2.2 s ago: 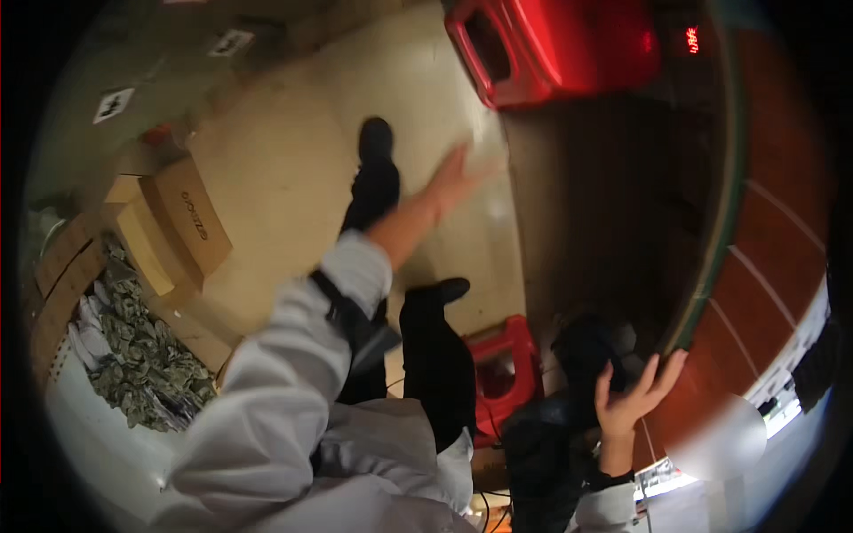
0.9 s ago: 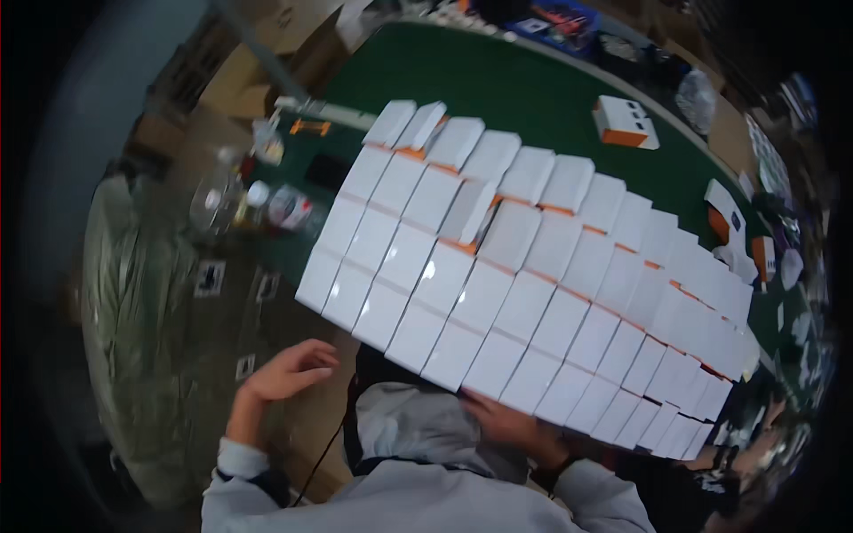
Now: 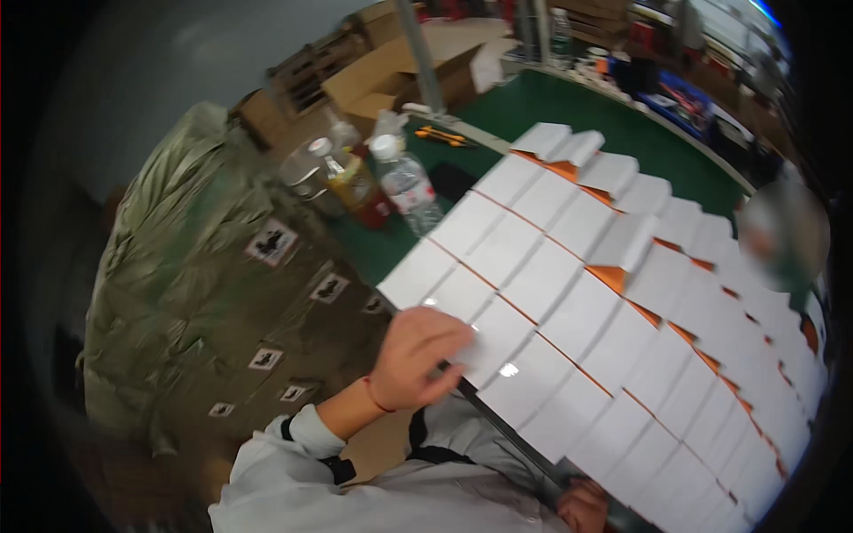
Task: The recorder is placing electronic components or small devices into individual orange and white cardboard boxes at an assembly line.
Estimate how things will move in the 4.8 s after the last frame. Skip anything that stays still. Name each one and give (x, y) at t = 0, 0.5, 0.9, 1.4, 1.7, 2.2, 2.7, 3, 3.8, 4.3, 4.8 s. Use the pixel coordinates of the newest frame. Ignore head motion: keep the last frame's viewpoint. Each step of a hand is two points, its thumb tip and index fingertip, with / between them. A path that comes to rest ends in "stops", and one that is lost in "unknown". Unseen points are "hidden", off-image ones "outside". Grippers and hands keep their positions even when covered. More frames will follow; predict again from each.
left hand: (455, 361)/(461, 336) (451, 376)/(466, 356) (471, 383)/(490, 370) (475, 397)/(493, 390) (430, 413)/(447, 407) (430, 358)/(448, 352) (478, 312)/(492, 318) (415, 329)/(432, 328) (547, 310)/(618, 288) (637, 57)/(674, 22) (719, 241)/(728, 218)
right hand: (550, 500)/(553, 502) (543, 500)/(541, 489) (525, 504)/(528, 485) outside/(595, 516) (584, 532)/(581, 516) (564, 517)/(566, 497) outside outside (572, 487)/(580, 490) unknown

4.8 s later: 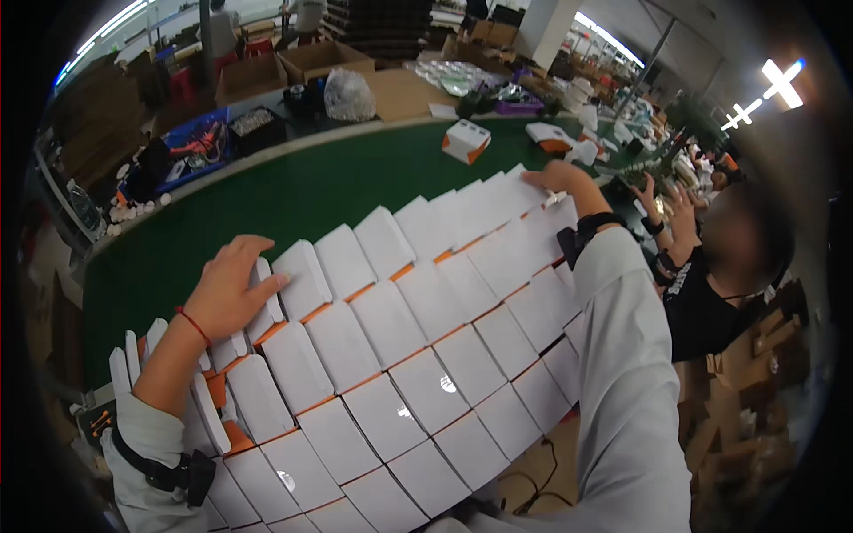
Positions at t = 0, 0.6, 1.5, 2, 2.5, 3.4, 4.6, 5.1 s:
orange and white box: (536, 191) (318, 93) (245, 218) (227, 205) (221, 233) (222, 224) (183, 213) (183, 213)
orange and white box: hidden hidden hidden hidden hidden (374, 254) (374, 254) (346, 237)
white wrapping bag: hidden hidden (301, 189) (326, 199) (341, 185) (297, 105) (275, 138) (275, 138)
left hand: (273, 280)/(266, 246) (274, 185)/(260, 121) (287, 237)/(271, 189) (238, 220)/(253, 178) (257, 250)/(245, 202) (259, 252)/(244, 195) (286, 254)/(280, 221) (300, 254)/(312, 216)
right hand: (523, 182)/(548, 183) (411, 96)/(407, 83) (328, 179)/(336, 181) (307, 198)/(311, 167) (336, 211)/(315, 183) (333, 130)/(329, 107) (348, 263)/(338, 214) (352, 258)/(318, 204)

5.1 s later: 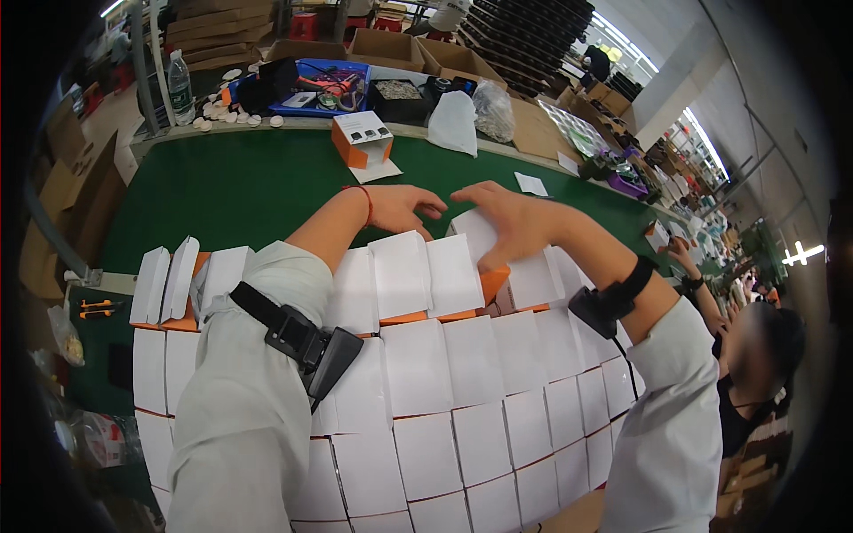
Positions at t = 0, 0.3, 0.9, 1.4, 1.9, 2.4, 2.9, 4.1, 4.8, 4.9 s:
orange and white box: (480, 249) (467, 230) (426, 180) (417, 181) (445, 155) (417, 173) (395, 204) (376, 157) (358, 165) (358, 165)
white wrapping bag: hidden hidden hidden hidden hidden hidden (485, 210) (495, 146) (460, 156) (460, 156)
left hand: (423, 245)/(441, 211) (441, 244)/(449, 204) (421, 219)/(416, 137) (412, 184)/(410, 141) (439, 206)/(425, 128) (430, 208)/(418, 142) (404, 230)/(393, 177) (390, 184)/(389, 110) (431, 243)/(455, 192) (431, 225)/(445, 175)
right hand: (488, 274)/(463, 204) (477, 247)/(466, 177) (436, 156)/(442, 196) (396, 184)/(423, 153) (490, 156)/(480, 126) (449, 185)/(447, 181) (462, 197)/(478, 182) (480, 174)/(513, 158) (479, 238)/(448, 202) (471, 227)/(442, 198)

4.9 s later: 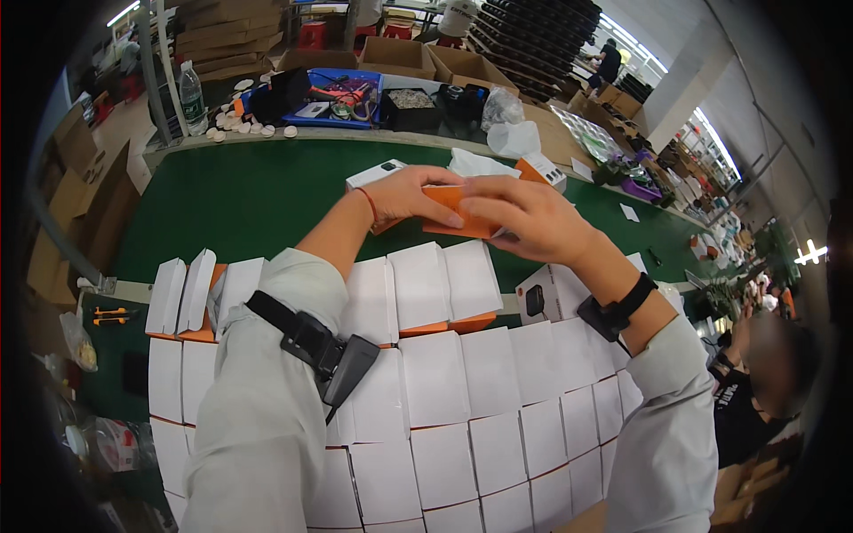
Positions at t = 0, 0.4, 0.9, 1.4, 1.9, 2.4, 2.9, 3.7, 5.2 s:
orange and white box: (460, 211) (442, 197) (439, 205) (424, 207) (431, 208) (421, 212) (562, 178) stops
orange and white box: (548, 293) (548, 293) (548, 293) (548, 293) (548, 293) (548, 293) (533, 279) (456, 201) (440, 182)
white wrapping bag: hidden hidden (490, 199) (495, 210) (517, 139) (561, 179) (561, 205) stops
left hand: (449, 234)/(462, 182) (443, 232)/(426, 177) (421, 243)/(402, 175) (410, 243)/(399, 175) (413, 242)/(406, 173) (404, 242)/(383, 175) (431, 236)/(440, 216) (438, 245)/(436, 172) (408, 216)/(399, 147)
right hand: (489, 235)/(461, 206) (493, 216)/(488, 193) (508, 201)/(523, 199) (498, 177)/(504, 172) (539, 135)/(557, 129) (537, 175)/(559, 172) (514, 289)/(499, 227) (481, 204)/(477, 199) (483, 181)/(506, 154)

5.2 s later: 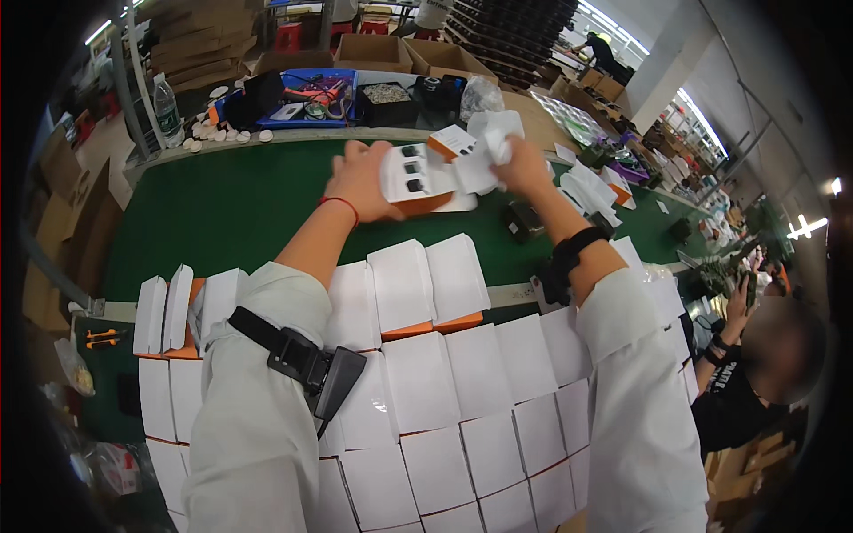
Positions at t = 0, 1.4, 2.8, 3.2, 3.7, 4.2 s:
orange and white box: (416, 177) (450, 173) stops
orange and white box: hidden (425, 183) (409, 212) (410, 209) (413, 169) (343, 180)
white wrapping bag: (490, 144) hidden (523, 183) (523, 183) hidden hidden
white wrapping bag: hidden hidden (467, 222) (508, 233) (482, 202) (445, 161)
left hand: (387, 214)/(375, 145) (426, 228)/(409, 147) (397, 248)/(389, 182) (387, 243)/(388, 174) (413, 211)/(409, 135) (369, 198)/(365, 146)
right hand: (463, 173)/(485, 145) (459, 190)/(457, 185) (504, 232)/(519, 223) (495, 218)/(501, 210) (422, 191)/(436, 168) (513, 205)/(549, 195)

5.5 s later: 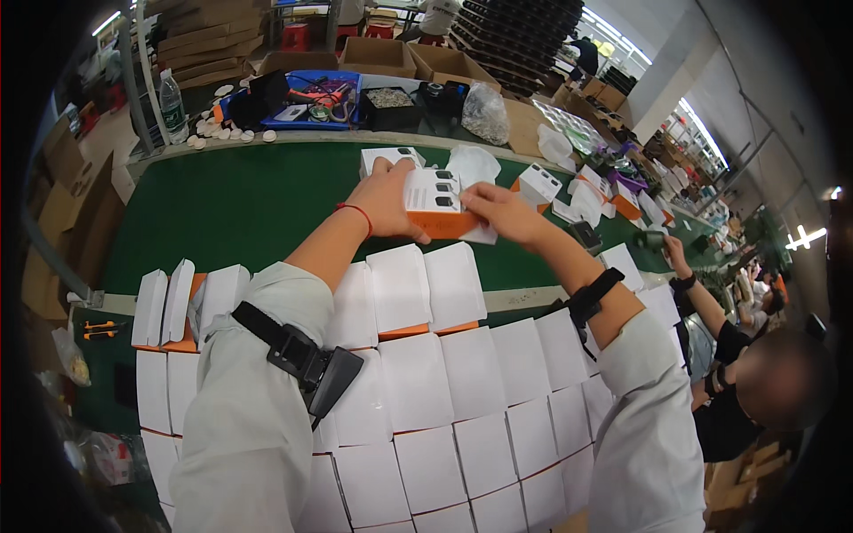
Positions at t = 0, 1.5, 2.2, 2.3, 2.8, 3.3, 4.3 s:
orange and white box: (437, 203) (443, 174) (361, 182) stops
orange and white box: hidden hidden (531, 207) (460, 211) (433, 207) (403, 220) (436, 198)
white wrapping bag: hidden (505, 179) (548, 177) stops
white wrapping bag: hidden hidden hidden hidden hidden (526, 251) (504, 209)
left hand: (423, 242)/(410, 168) (410, 219)/(407, 141) (428, 215)/(435, 171) (437, 221)/(442, 181) (423, 249)/(433, 170) (392, 251)/(399, 189) (415, 238)/(433, 166)
right hand: (466, 193)/(463, 205) (498, 190)/(513, 164) (546, 239)/(552, 186) (502, 219)/(502, 163) (458, 195)/(459, 203) (501, 223)/(516, 209) (490, 203)/(501, 185)

